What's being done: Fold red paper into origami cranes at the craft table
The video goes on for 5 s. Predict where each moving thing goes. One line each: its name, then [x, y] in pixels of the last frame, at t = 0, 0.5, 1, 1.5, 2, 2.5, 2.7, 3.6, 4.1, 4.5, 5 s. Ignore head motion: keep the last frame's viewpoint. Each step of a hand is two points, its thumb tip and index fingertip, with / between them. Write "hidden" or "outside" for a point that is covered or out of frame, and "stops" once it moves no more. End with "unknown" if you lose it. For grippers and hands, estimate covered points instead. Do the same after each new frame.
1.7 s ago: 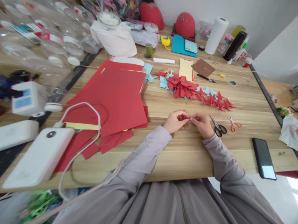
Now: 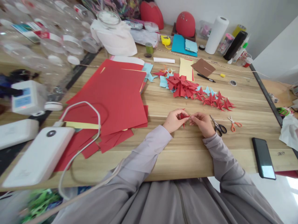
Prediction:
red paper origami crane: [184, 116] [185, 112] [189, 112] [192, 116] [192, 120] [192, 120] [191, 120] [192, 120] [193, 121] [193, 119] [189, 118]
left hand: [189, 118]/[188, 117] [188, 116]/[189, 109] [191, 120]/[191, 108] [187, 111]/[185, 108] [189, 115]/[186, 115] [189, 114]/[187, 115] [189, 114]/[187, 115] [187, 112]/[184, 111] [192, 122]/[195, 121] [192, 123]/[195, 119] [191, 122]/[193, 118]
right hand: [190, 116]/[191, 119] [190, 116]/[191, 117] [191, 115]/[192, 113] [196, 115]/[196, 115] [196, 118]/[196, 118] [195, 119]/[195, 119] [195, 119]/[195, 120] [196, 119]/[195, 119] [195, 118]/[195, 118] [193, 116]/[194, 114] [192, 114]/[192, 112]

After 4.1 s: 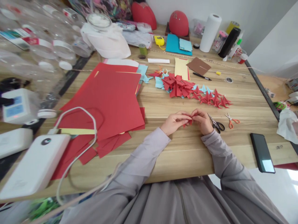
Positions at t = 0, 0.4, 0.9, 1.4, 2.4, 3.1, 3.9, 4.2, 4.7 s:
red paper origami crane: [190, 120] [191, 118] [186, 117] [180, 114] [178, 115] [181, 116] stops
left hand: [189, 121]/[192, 120] [189, 122]/[192, 118] [188, 121]/[190, 117] [182, 116]/[185, 113] [181, 115]/[184, 112] [186, 117]/[188, 113] stops
right hand: [192, 117]/[192, 117] [190, 115]/[191, 114] [189, 113]/[189, 111] [185, 120]/[182, 116] [189, 116]/[188, 115] stops

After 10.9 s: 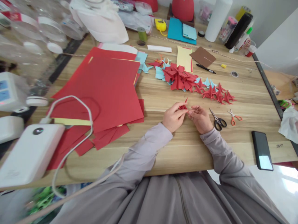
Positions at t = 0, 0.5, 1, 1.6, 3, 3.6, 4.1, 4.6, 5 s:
right hand: [189, 112]/[193, 108] [189, 112]/[192, 108] [188, 112]/[190, 107] [189, 112]/[191, 108] [188, 114]/[189, 113] stops

